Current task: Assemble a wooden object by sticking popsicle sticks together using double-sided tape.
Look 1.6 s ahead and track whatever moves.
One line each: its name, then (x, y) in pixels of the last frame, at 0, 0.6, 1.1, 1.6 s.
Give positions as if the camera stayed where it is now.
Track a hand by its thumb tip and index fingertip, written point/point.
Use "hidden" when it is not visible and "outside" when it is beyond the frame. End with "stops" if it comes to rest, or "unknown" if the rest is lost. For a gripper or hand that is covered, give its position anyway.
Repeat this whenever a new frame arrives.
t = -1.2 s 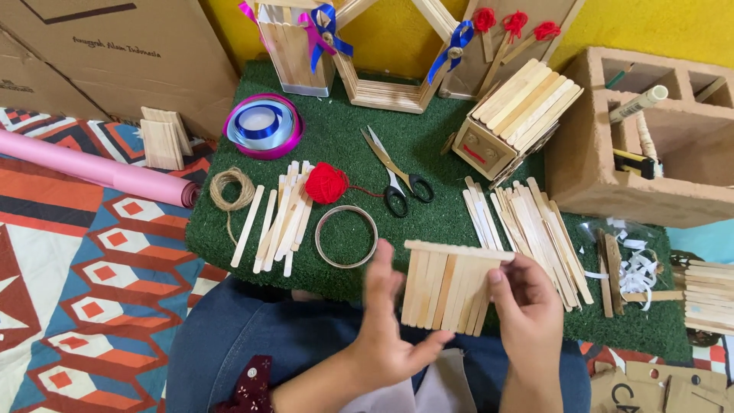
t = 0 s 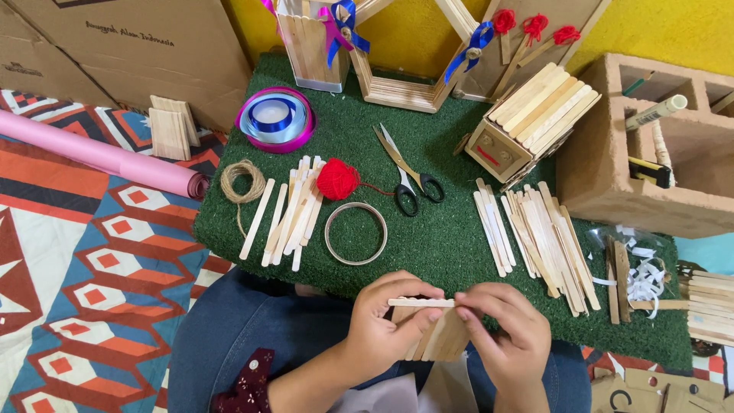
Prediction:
left hand: (440, 308)/(441, 296) (434, 292)/(434, 289) (433, 289)/(437, 290) (404, 264)/(427, 273)
right hand: (461, 306)/(459, 297) (455, 296)/(449, 295) (454, 293)/(447, 298) (476, 287)/(471, 261)

